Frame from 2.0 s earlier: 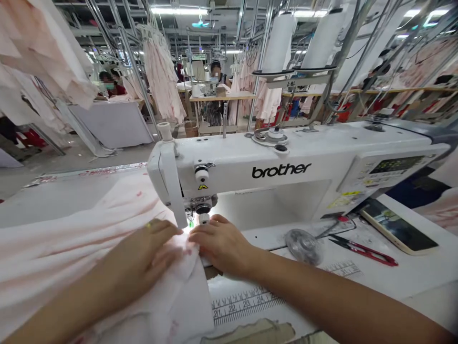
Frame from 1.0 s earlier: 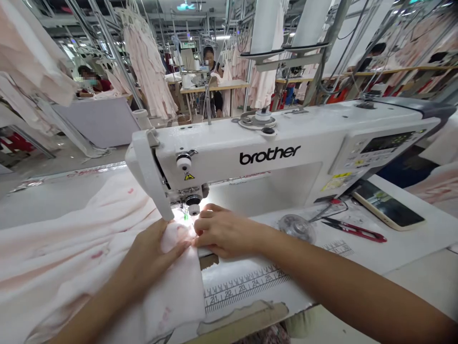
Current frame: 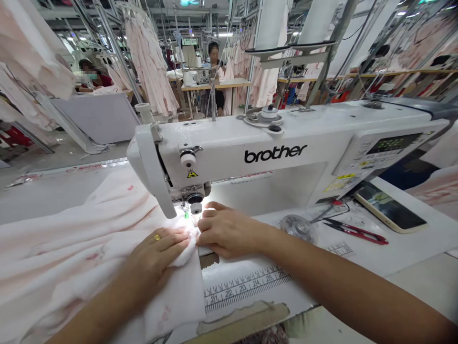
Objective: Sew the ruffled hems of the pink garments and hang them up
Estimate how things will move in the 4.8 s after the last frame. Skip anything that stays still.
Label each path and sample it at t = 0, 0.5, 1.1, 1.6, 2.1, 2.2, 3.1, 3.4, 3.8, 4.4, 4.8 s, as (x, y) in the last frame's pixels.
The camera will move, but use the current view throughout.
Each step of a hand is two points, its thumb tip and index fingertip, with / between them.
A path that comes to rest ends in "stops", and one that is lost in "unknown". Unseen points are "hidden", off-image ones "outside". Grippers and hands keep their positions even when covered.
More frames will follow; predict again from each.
pink ruffled garment: (89, 258) (79, 254) (88, 256) (90, 252) (77, 254) (77, 254) (74, 253) (72, 254) (76, 252) (79, 248) (77, 248)
left hand: (174, 252)/(193, 242) (170, 240)/(193, 235) (175, 227)/(180, 230) (176, 239)/(191, 233) (176, 240)/(190, 234) (172, 237)/(190, 231) (164, 255)/(171, 265) (173, 251)/(188, 235) (182, 242)/(193, 236) (179, 243)/(185, 245) (170, 238)/(186, 236)
right hand: (205, 242)/(208, 246) (197, 240)/(190, 232) (198, 228)/(196, 226) (198, 232)/(199, 234) (195, 235)/(192, 229) (196, 234)/(193, 226) (200, 264)/(198, 260) (201, 269)/(204, 265) (200, 268)/(200, 262) (200, 274)/(194, 266) (198, 267)/(196, 257)

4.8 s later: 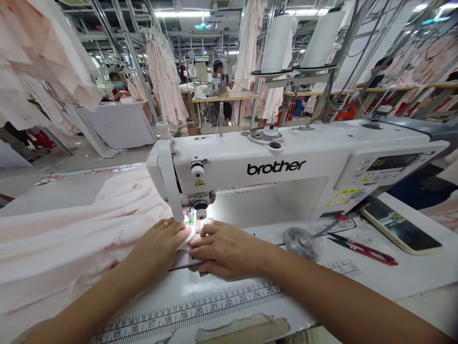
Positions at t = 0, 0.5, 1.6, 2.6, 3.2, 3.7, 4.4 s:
pink ruffled garment: (93, 244) (95, 240) (91, 238) (86, 238) (95, 234) (92, 236) (32, 253)
left hand: (174, 242)/(189, 241) (183, 246)/(188, 249) (180, 251)/(193, 248) (178, 244)/(194, 236) (176, 240)/(191, 230) (172, 235)/(191, 223) (165, 216)/(169, 213)
right hand: (200, 272)/(198, 262) (201, 271)/(196, 266) (199, 249)/(202, 249) (195, 252)/(190, 235) (195, 254)/(196, 227) (195, 248)/(198, 228) (201, 230)/(207, 220)

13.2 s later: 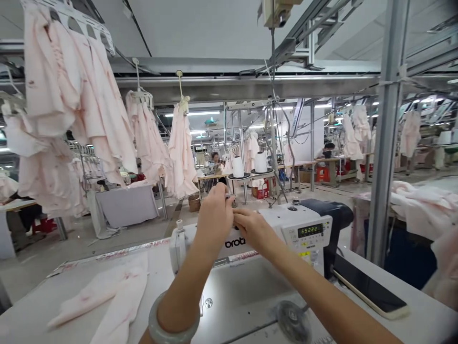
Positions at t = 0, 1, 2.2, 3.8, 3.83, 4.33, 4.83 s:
left hand: (228, 198)/(230, 197) (199, 238)/(203, 238) (221, 264)/(226, 272) (215, 266)/(220, 279) (215, 266)/(220, 279) (212, 283)/(220, 282) unknown
right hand: (236, 218)/(224, 219) (232, 230)/(232, 234) (247, 218)/(247, 218) (239, 220)/(239, 227) (241, 220)/(241, 226) (237, 207)/(239, 212) (238, 219)/(239, 224)

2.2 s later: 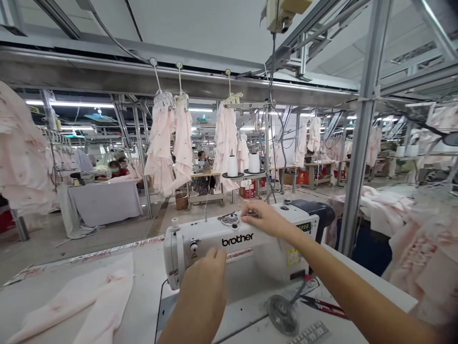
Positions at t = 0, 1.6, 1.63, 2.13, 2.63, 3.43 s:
left hand: (219, 265)/(224, 273) (213, 267)/(218, 280) (213, 267)/(218, 280) (210, 285)/(217, 283) unknown
right hand: (244, 217)/(244, 217) (237, 219)/(236, 226) (239, 219)/(239, 226) (235, 206)/(236, 211) (236, 218)/(236, 223) (230, 206)/(231, 211)

